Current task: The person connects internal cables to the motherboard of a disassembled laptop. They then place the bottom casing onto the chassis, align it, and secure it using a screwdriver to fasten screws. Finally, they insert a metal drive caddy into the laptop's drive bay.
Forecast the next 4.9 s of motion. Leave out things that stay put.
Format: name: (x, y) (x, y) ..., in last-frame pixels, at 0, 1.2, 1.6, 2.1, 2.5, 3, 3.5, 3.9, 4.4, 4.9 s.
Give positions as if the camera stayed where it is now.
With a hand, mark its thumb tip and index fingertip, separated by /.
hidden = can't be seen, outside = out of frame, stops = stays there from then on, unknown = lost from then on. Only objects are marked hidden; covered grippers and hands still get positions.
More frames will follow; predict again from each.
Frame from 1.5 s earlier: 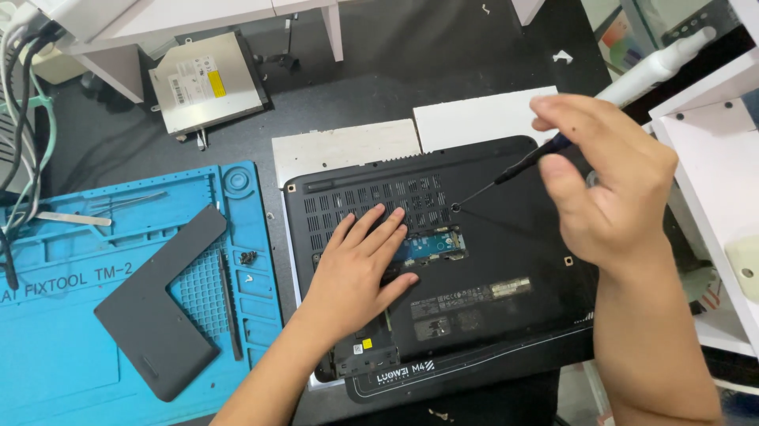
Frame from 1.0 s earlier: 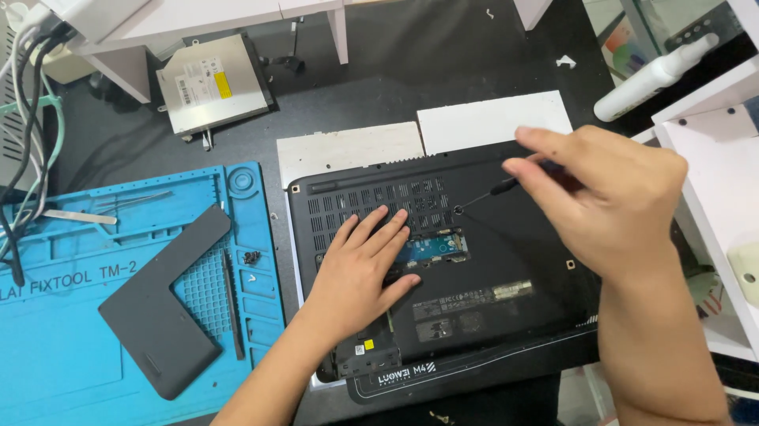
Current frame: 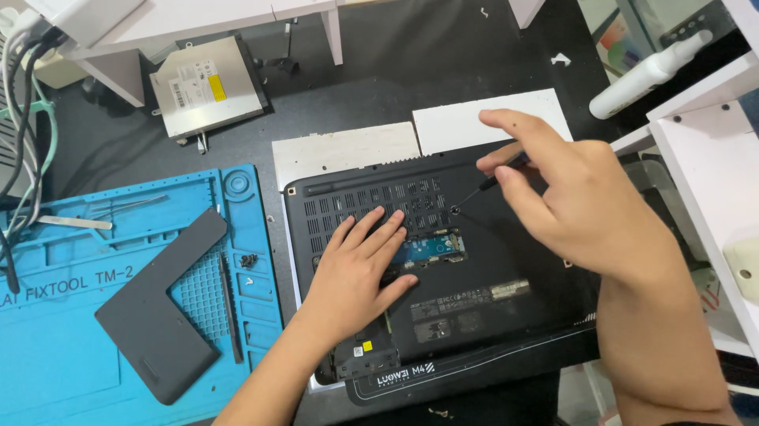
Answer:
black-handled screwdriver: (493, 180) (550, 221) (551, 216) (545, 224) (543, 227) (561, 289) hidden hidden hidden hidden
clump of small black screws: (248, 260) (248, 260) (248, 260) (252, 263) (250, 263) (249, 255) (272, 261) (274, 272) stops
left hand: (412, 281)/(399, 231) (219, 279)/(220, 260) (236, 287)/(229, 277) (233, 287)/(230, 281) (236, 288)/(227, 277) (233, 278)/(226, 261) (246, 293)/(246, 277) (250, 295)/(257, 277) (255, 292)/(265, 282) (257, 291)/(266, 282)
right hand: (500, 174)/(490, 108) (605, 218)/(592, 208) (602, 214)/(581, 214) (598, 219)/(587, 207) (597, 222)/(588, 210) (580, 223)/(572, 252) (244, 309)/(240, 287) (241, 304)/(236, 292) (242, 306)/(235, 296) (244, 305)/(237, 300)

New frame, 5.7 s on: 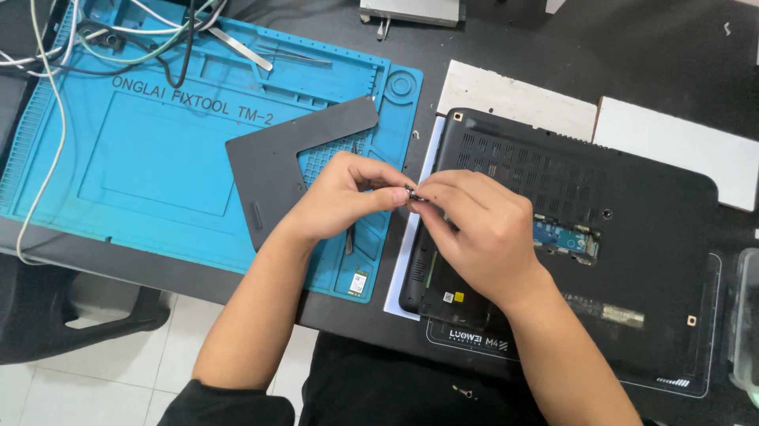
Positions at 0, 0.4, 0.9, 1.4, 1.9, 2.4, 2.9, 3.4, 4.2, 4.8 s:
single tiny screw: hidden hidden hidden hidden hidden hidden (582, 229) (623, 269) hidden hidden
left hand: (403, 196)/(414, 190) (406, 209)/(415, 196) (409, 207)/(413, 196) (413, 206)/(411, 195) (409, 204)/(411, 194) (408, 199)/(415, 196) (403, 202)/(400, 195) (400, 208)/(400, 190) (537, 367)/(560, 348) (529, 366)/(531, 346)
right hand: (416, 203)/(425, 192) (425, 199)/(427, 187) (424, 200)/(423, 190) (426, 203)/(425, 198) (420, 205)/(424, 199) (427, 202)/(430, 196) (588, 232)/(590, 221) (640, 276)/(636, 275) (556, 361)/(556, 360) (545, 364)/(548, 352)

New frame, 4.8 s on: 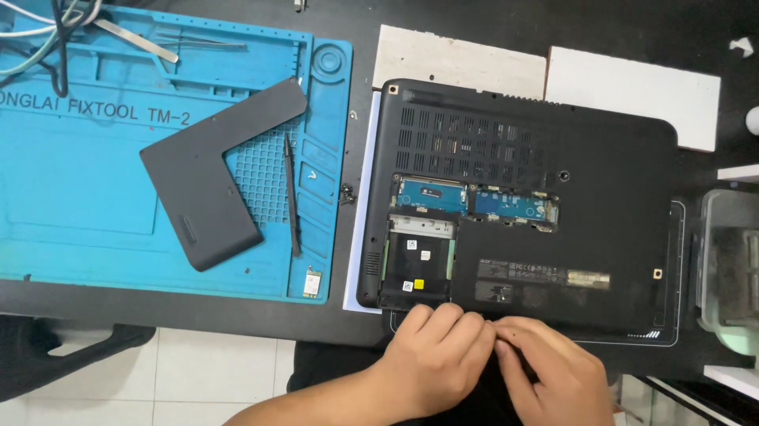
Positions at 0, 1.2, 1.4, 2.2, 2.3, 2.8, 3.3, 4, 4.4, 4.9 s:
black-handled screwdriver: hidden hidden hidden (611, 327) (601, 322) (452, 199) (422, 167) (366, 164) (505, 320) outside
left hand: (482, 349)/(482, 329) (309, 227)/(303, 235) (320, 213)/(312, 223) (333, 212)/(328, 218) (330, 212)/(326, 220) (317, 198)/(311, 194) (305, 193)/(301, 191) (288, 194)/(289, 197) (394, 326)/(391, 320) (474, 398)/(461, 394)
right hand: (502, 341)/(504, 328) (513, 366)/(512, 329) (515, 365)/(515, 326) (445, 300)/(454, 257) (438, 296)/(447, 252) (328, 226)/(309, 181) (314, 203)/(322, 193) (368, 161)/(335, 76) unknown

